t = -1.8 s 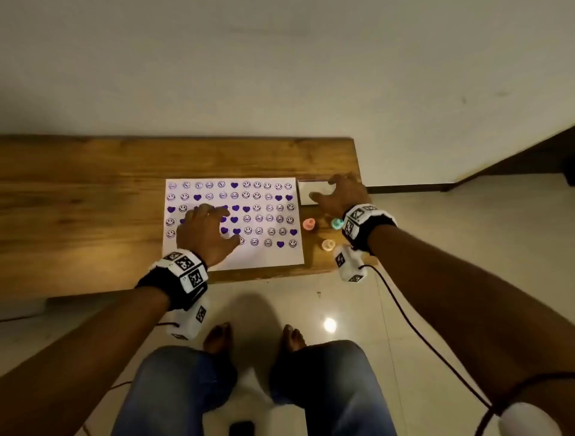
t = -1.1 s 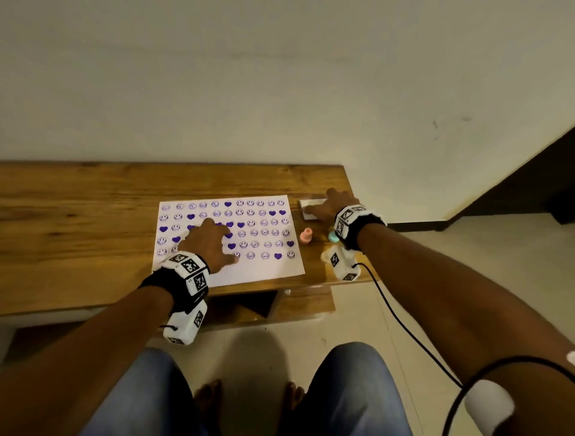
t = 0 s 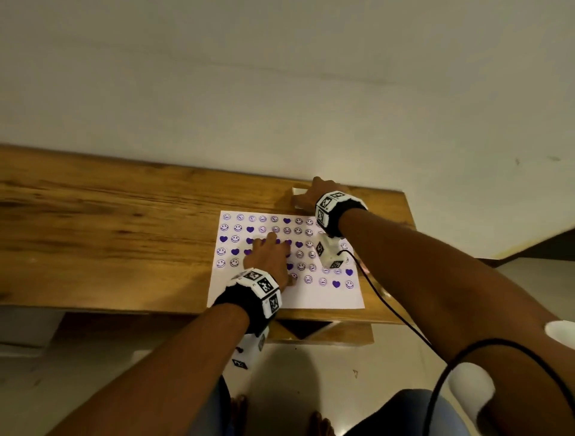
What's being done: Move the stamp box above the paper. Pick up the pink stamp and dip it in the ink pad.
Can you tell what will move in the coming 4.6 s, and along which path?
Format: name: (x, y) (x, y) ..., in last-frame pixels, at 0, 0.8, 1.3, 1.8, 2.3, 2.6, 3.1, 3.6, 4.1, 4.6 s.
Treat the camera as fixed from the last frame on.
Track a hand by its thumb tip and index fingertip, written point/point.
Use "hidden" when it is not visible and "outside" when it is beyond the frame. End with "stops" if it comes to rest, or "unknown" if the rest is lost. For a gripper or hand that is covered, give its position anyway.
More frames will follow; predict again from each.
pink stamp: (370, 265) (370, 265) (369, 266) (382, 264) (395, 259) (403, 250) (419, 232) (388, 233) (382, 233) (398, 228)
left hand: (298, 282)/(288, 250) (300, 283)/(289, 250) (295, 268)/(290, 245) (381, 276)/(381, 250) (396, 264)/(391, 249) (406, 253)/(399, 242) (385, 258)/(380, 249) (382, 262)/(379, 258) (373, 256)/(371, 256) (314, 273)/(311, 259)
right hand: (290, 196)/(313, 190) (371, 241)/(380, 240) (368, 268)/(369, 268) (378, 266)/(375, 262) (402, 255)/(394, 256) (409, 245)/(403, 249) (421, 229)/(418, 233) (386, 232)/(393, 234) (381, 233)/(390, 225) (394, 229)/(396, 236)

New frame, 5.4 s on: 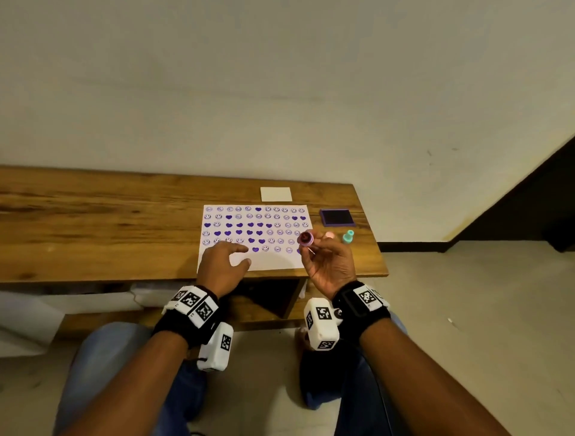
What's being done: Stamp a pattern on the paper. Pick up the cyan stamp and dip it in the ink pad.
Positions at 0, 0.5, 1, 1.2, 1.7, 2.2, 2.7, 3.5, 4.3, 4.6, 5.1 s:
pink stamp: (306, 238) (282, 242) (260, 250) (247, 248) (238, 250) (227, 240) (255, 240) (303, 241) (357, 227) (358, 227) (344, 226)
left hand: (249, 258)/(247, 247) (229, 263)/(227, 238) (235, 257)/(228, 236) (232, 264)/(224, 238) (231, 267)/(222, 241) (231, 271)/(222, 245) (229, 270)/(221, 241) (231, 251)/(227, 236) (332, 240)/(330, 232) (335, 239)/(335, 231) (327, 233)/(326, 222)
right hand: (310, 243)/(309, 234) (288, 244)/(288, 237) (256, 248)/(259, 246) (243, 248)/(245, 244) (235, 253)/(239, 247) (223, 244)/(235, 232) (244, 242)/(248, 237) (296, 240)/(302, 235) (351, 226)/(355, 221) (352, 226)/(356, 222) (339, 225)/(343, 220)

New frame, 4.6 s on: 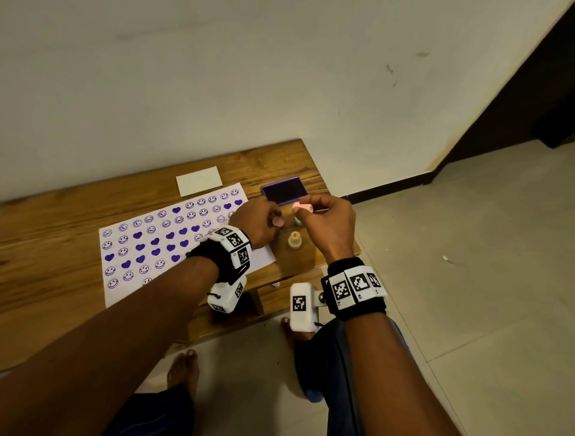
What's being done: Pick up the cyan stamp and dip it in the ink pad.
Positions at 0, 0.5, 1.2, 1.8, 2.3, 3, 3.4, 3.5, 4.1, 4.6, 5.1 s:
pink stamp: (303, 208) (281, 213) (275, 218) (277, 216) (291, 216) (279, 221) stops
pink stamp cap: (278, 221) (262, 216) (266, 219) (270, 219) hidden hidden hidden hidden hidden hidden hidden
cyan stamp: (298, 221) (298, 221) (298, 221) (298, 221) (298, 221) (298, 221) (300, 212) (298, 206) (259, 237) (219, 238) (216, 251)
left hand: (283, 225)/(282, 213) (265, 225)/(262, 208) (266, 230)/(267, 209) (272, 229)/(273, 208) (255, 253)/(249, 227) (256, 260)/(255, 233) (255, 249)/(256, 229) (256, 248)/(257, 229) (260, 246)/(258, 222) (221, 246)/(217, 226) (218, 255)/(216, 244)
right hand: (295, 207)/(300, 199) (276, 212)/(280, 203) (271, 216)/(273, 210) (273, 217)/(278, 205) (289, 211)/(294, 203) (285, 198)/(295, 190) (298, 208)/(305, 201) (299, 201)/(304, 196) (269, 227)/(264, 226) (230, 229)/(228, 224) (229, 240)/(227, 234)

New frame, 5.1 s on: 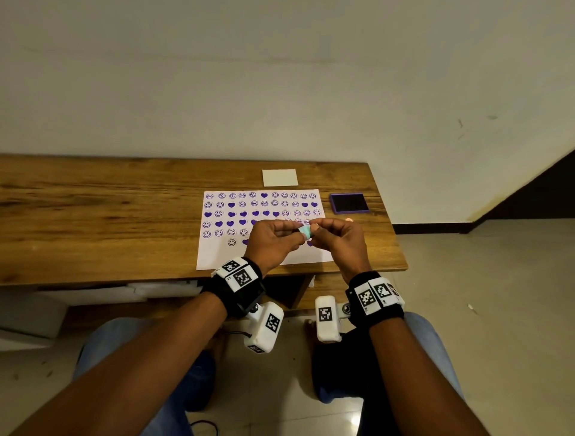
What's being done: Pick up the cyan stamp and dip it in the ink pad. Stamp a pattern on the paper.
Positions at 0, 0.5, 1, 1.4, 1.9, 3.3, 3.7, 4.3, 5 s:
cyan stamp: (305, 231) (326, 229) (369, 230) stops
paper with purple smileys and hearts: (264, 227) (264, 227) (264, 227) (264, 227) (264, 227) (283, 166) (270, 170) (277, 175) (265, 231)
left hand: (305, 235)/(303, 227) (320, 241)/(313, 222) (281, 256)/(280, 245) (246, 266)/(243, 250) (242, 276)/(238, 261) (197, 229)/(185, 223) (219, 248)/(190, 223) (219, 247)/(189, 218) (217, 247)/(210, 226)
right hand: (315, 226)/(312, 222) (331, 223)/(331, 218) (365, 229)/(369, 224) (347, 223)/(353, 227) (304, 232)/(325, 238) (335, 190)/(333, 180) (322, 186)/(318, 179) (328, 189)/(324, 182) (310, 222)/(309, 217)

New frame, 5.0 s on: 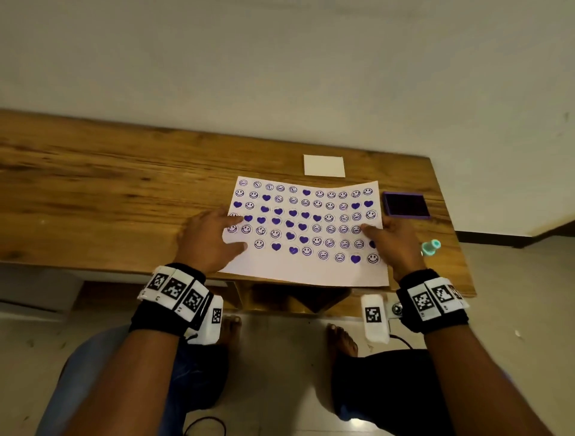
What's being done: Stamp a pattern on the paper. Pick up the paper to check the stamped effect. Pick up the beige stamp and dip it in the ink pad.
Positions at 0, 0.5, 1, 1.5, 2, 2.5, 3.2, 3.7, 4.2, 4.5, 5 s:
beige stamp: (412, 258) (412, 258) (412, 258) (412, 258) (417, 252) (431, 242) (478, 230) (483, 227) (476, 231) (436, 219) (409, 201)
left hand: (248, 244)/(241, 217) (249, 241)/(241, 214) (250, 238)/(239, 213) (334, 269)/(335, 249) (400, 270)/(398, 247) (439, 252)/(434, 235) (415, 266)/(413, 252) (415, 264)/(411, 256) (378, 257)/(380, 241) (341, 251)/(341, 235) (343, 248)/(343, 231)
right hand: (362, 225)/(362, 220) (373, 212)/(382, 210) (377, 217)/(382, 218) (433, 240)/(438, 236) (415, 252)/(418, 256) (442, 240)/(434, 245) (498, 234)/(469, 221) (508, 235)/(474, 221) (502, 239)/(476, 228) (447, 218)/(441, 213) (407, 204)/(407, 197)

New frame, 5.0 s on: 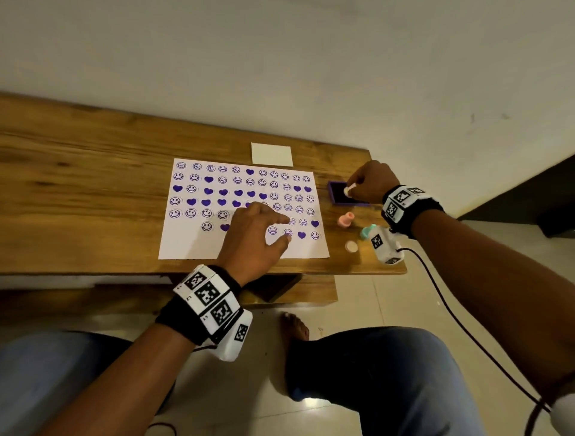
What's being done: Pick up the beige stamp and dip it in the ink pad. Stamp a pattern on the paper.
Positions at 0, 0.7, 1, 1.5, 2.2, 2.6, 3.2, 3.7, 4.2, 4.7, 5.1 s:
beige stamp: (349, 190) (345, 192) (347, 165) (309, 223) (262, 229) (214, 223) hidden hidden (221, 206) (279, 232) (314, 229)
left hand: (289, 235)/(288, 218) (296, 227)/(296, 210) (258, 226)/(257, 206) (200, 242)/(203, 212) (201, 236)/(193, 198) (201, 255)/(194, 205) (197, 255)/(194, 212) (188, 254)/(184, 213) (189, 254)/(187, 213) (181, 242)/(181, 207) (242, 241)/(243, 220)
right hand: (348, 192)/(347, 186) (344, 192)/(341, 186) (346, 170)/(347, 164) (311, 227)/(302, 209) (265, 227)/(263, 219) (208, 224)/(214, 217) (199, 225)/(211, 212) (182, 214)/(196, 199) (221, 208)/(224, 202) (274, 228)/(280, 223) (306, 228)/(311, 221)

